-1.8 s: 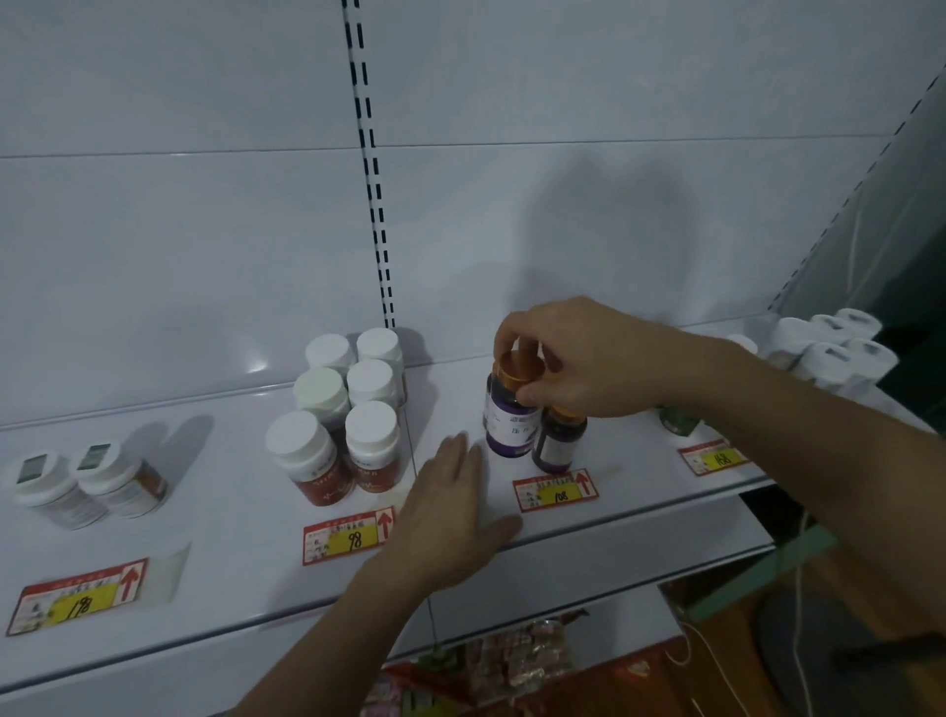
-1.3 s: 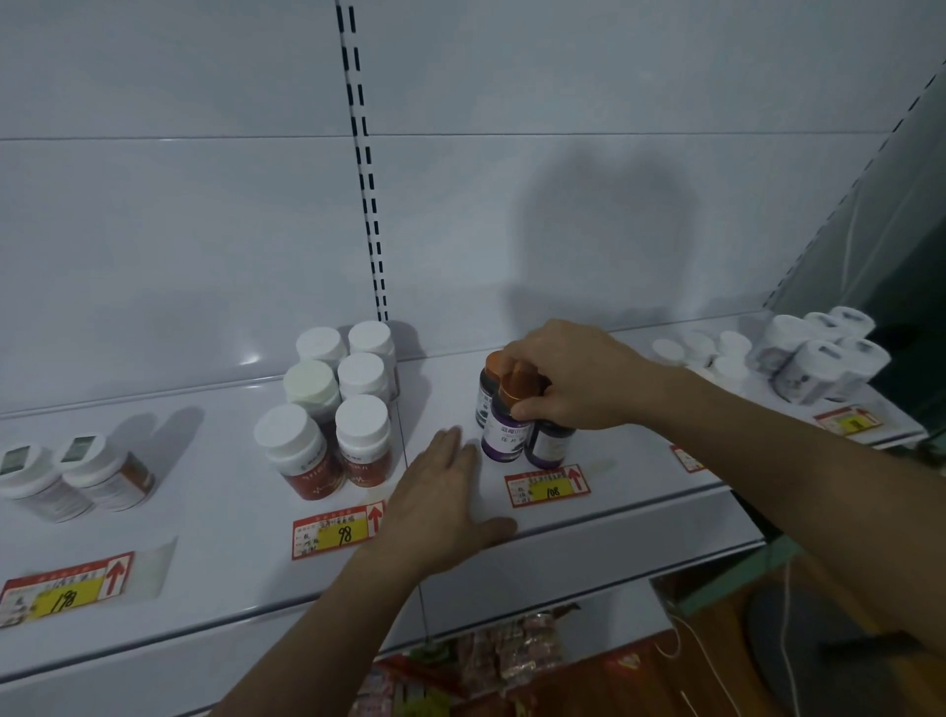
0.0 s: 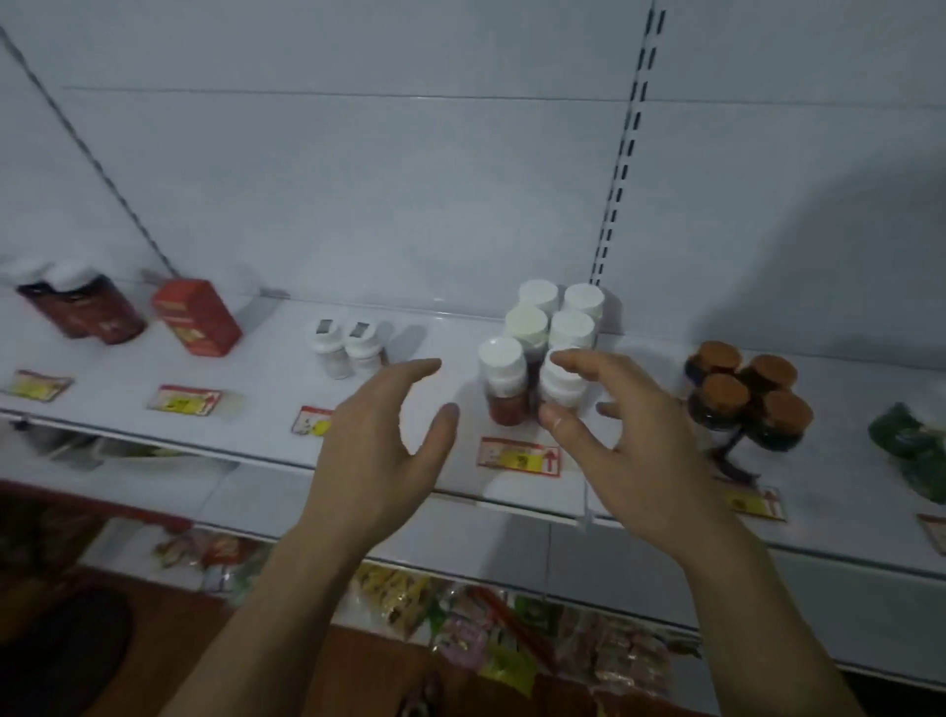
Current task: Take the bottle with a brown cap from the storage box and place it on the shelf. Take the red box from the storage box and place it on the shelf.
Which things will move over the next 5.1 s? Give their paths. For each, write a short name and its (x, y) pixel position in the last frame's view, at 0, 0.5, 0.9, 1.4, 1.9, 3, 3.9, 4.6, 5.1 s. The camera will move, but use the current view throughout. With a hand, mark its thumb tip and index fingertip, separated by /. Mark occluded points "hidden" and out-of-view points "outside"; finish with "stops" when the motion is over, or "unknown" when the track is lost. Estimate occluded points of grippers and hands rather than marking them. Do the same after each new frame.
red box with cartoon chick: hidden hidden hidden outside outside outside outside outside (2, 232)
red box with cartoon chick: hidden hidden hidden outside hidden hidden outside outside (188, 387)
left hand: (453, 405)/(438, 362) outside outside outside outside outside outside outside outside
right hand: (546, 408)/(550, 358) outside outside outside outside outside outside outside (193, 412)/(237, 379)

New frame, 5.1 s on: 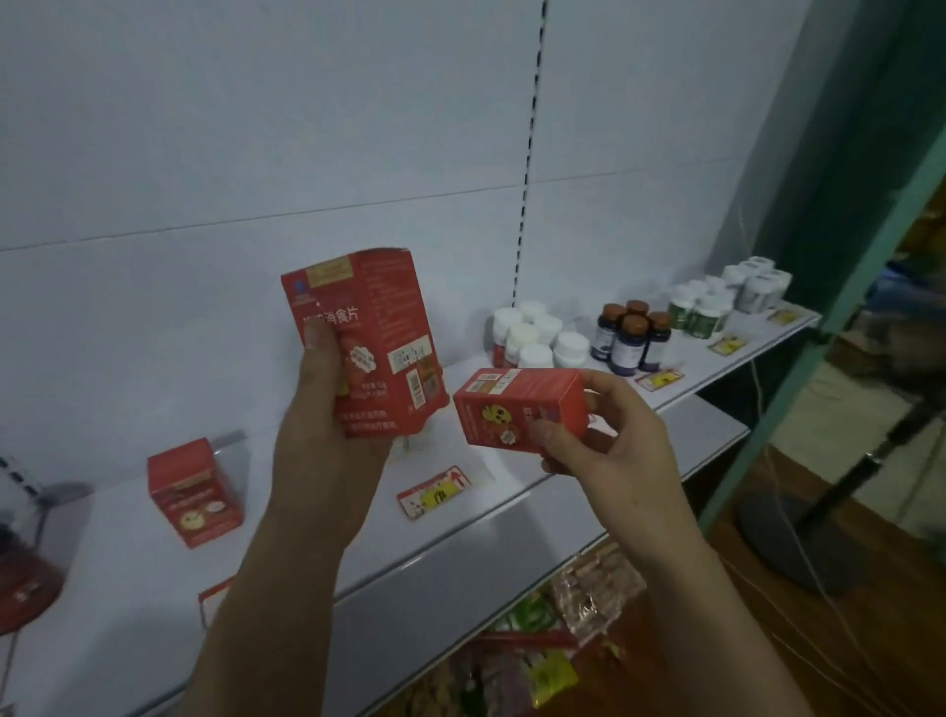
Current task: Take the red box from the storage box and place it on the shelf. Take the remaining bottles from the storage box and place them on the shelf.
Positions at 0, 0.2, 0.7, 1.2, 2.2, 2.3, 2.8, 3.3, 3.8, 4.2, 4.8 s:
red box with cartoon chick: (367, 343) (316, 336) (12, 564) outside (256, 379) (284, 380) (296, 437) (288, 444) (270, 452) stops
red box with cartoon chick: (520, 409) (463, 383) (274, 415) (245, 454) (234, 464) stops
left hand: (328, 325)/(395, 310) (292, 292)/(333, 297) outside/(7, 507) outside (197, 416)/(187, 384) (248, 447)/(227, 406) (258, 464)/(237, 431) (255, 463)/(237, 434) (141, 428)/(106, 382) outside unknown
right hand: (537, 422)/(562, 376) (483, 390)/(500, 346) (274, 417)/(263, 370) (242, 461)/(226, 420) (245, 376)/(239, 328) (274, 382)/(262, 339) (293, 447)/(274, 408) (284, 458)/(267, 418) (223, 400)/(223, 349) outside unknown

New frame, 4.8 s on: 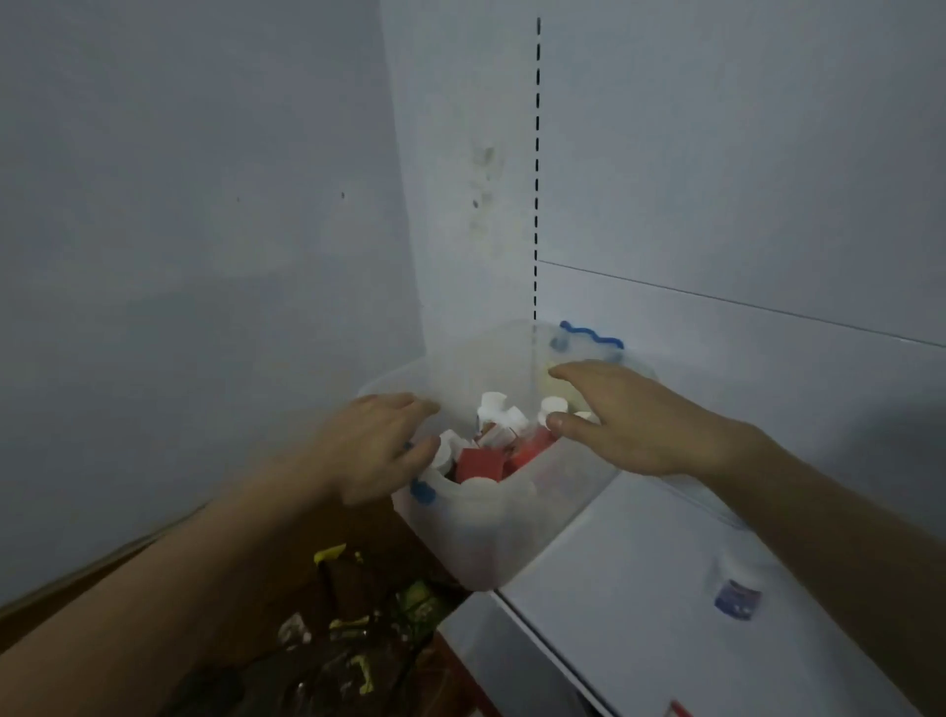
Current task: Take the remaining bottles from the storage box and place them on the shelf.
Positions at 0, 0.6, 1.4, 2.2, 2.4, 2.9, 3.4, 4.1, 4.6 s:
white bottle with orange-trimmed label: hidden (484, 429) (443, 371) (444, 335) (537, 367) hidden hidden (682, 571) (681, 544)
white bottle with blue label: hidden hidden (491, 415) (531, 316) (691, 371) hidden hidden (824, 611) (806, 608)
left hand: (446, 428)/(442, 399) (466, 451)/(446, 435) (461, 384)/(445, 374) (474, 348)/(455, 343) (578, 363)/(569, 359) unknown
right hand: (545, 414)/(548, 368) (513, 426)/(497, 396) (488, 420)/(475, 397) (545, 339)/(558, 315) (725, 391)/(745, 383) unknown

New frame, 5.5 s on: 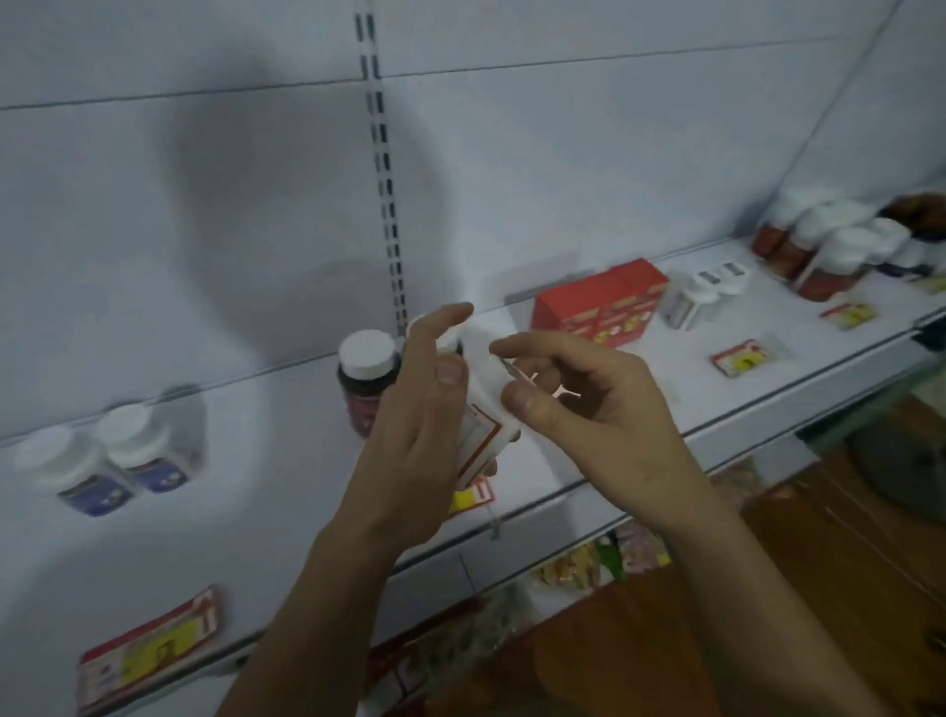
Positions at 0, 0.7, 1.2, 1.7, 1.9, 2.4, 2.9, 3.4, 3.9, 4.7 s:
white bottle with orange-trimmed label: (479, 417) (848, 315) (776, 282) (764, 278) (766, 280) hidden hidden hidden hidden hidden
left hand: (452, 349)/(477, 309) (736, 368)/(696, 333) (732, 374)/(685, 332) (733, 377)/(700, 323) (731, 374)/(693, 328) (613, 391)/(542, 351) outside unknown
right hand: (509, 385)/(494, 349) (855, 306)/(844, 276) (781, 282)/(764, 247) (761, 282)/(745, 252) (766, 281)/(745, 246) (636, 296)/(584, 252) outside outside outside outside

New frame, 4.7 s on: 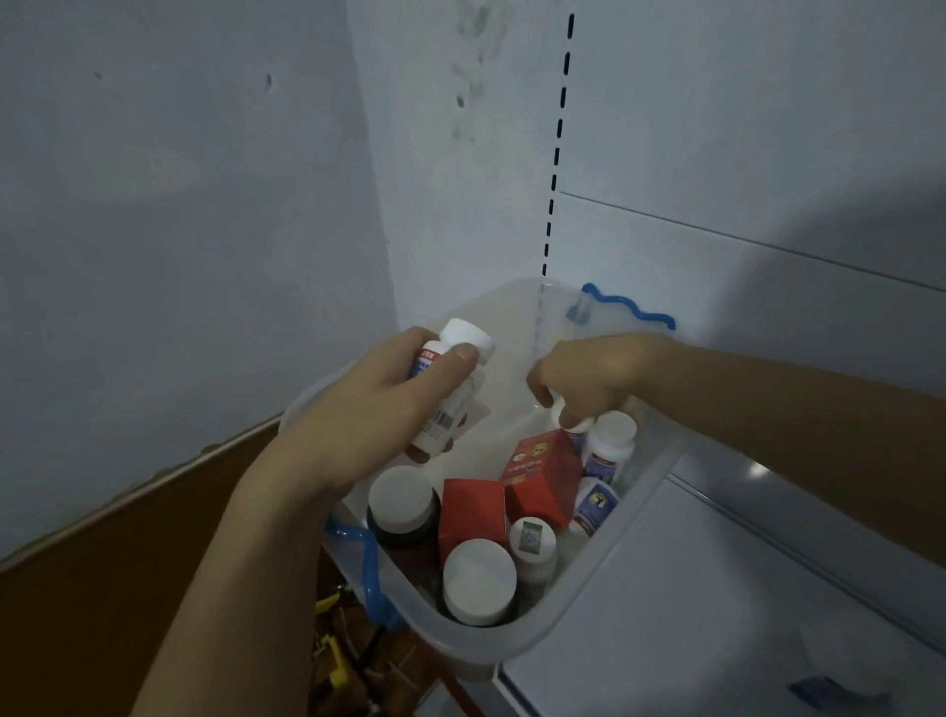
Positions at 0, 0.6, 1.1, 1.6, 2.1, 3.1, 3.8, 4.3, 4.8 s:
white bottle with blue label: (573, 423) (649, 316) outside outside outside stops
white bottle with blue label: (449, 384) (468, 322) (773, 666) outside (896, 707) outside stops
white bottle with blue label: (608, 446) (608, 446) (608, 446) (608, 446) (608, 446) (608, 446) (608, 446) (606, 447) (600, 365)
left hand: (470, 342)/(473, 360) (414, 235)/(536, 287) (726, 539)/(929, 662) (918, 611)/outside (878, 625)/outside (701, 657)/(697, 597) outside/(730, 670) (494, 491)/(502, 429) (431, 568)/(514, 490)
right hand: (560, 418)/(546, 399) (720, 300)/(702, 286) outside outside outside outside/(797, 666) (632, 398)/(623, 369) (598, 456)/(592, 420) (628, 341)/(617, 325)

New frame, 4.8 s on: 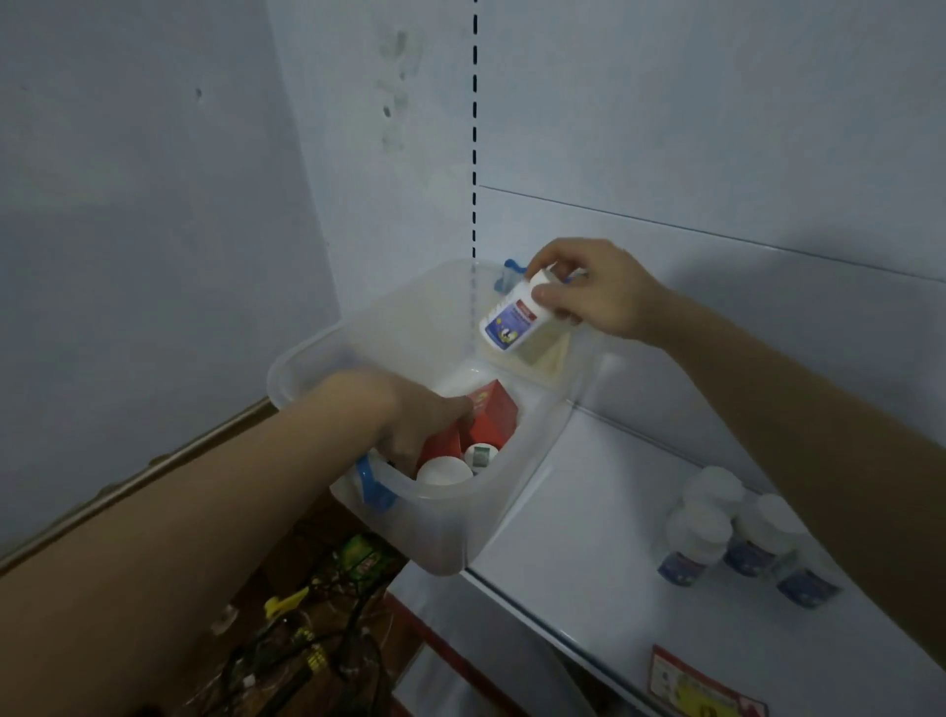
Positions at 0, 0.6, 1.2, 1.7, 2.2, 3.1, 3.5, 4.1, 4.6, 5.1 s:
white bottle with blue label: (520, 312) (780, 446) (760, 574) stops
red box with cartoon chick: (442, 444) (569, 278) (714, 427) (735, 455) outside hidden hidden outside hidden hidden
left hand: (404, 489)/(465, 426) (551, 269)/(544, 206) (675, 423)/(666, 351) (686, 443)/(701, 367) outside outside outside outside outside (388, 381)/(396, 352)
right hand: (539, 293)/(531, 282) (811, 421)/(791, 392) (774, 580)/(748, 529) (765, 514)/(770, 433) outside unknown

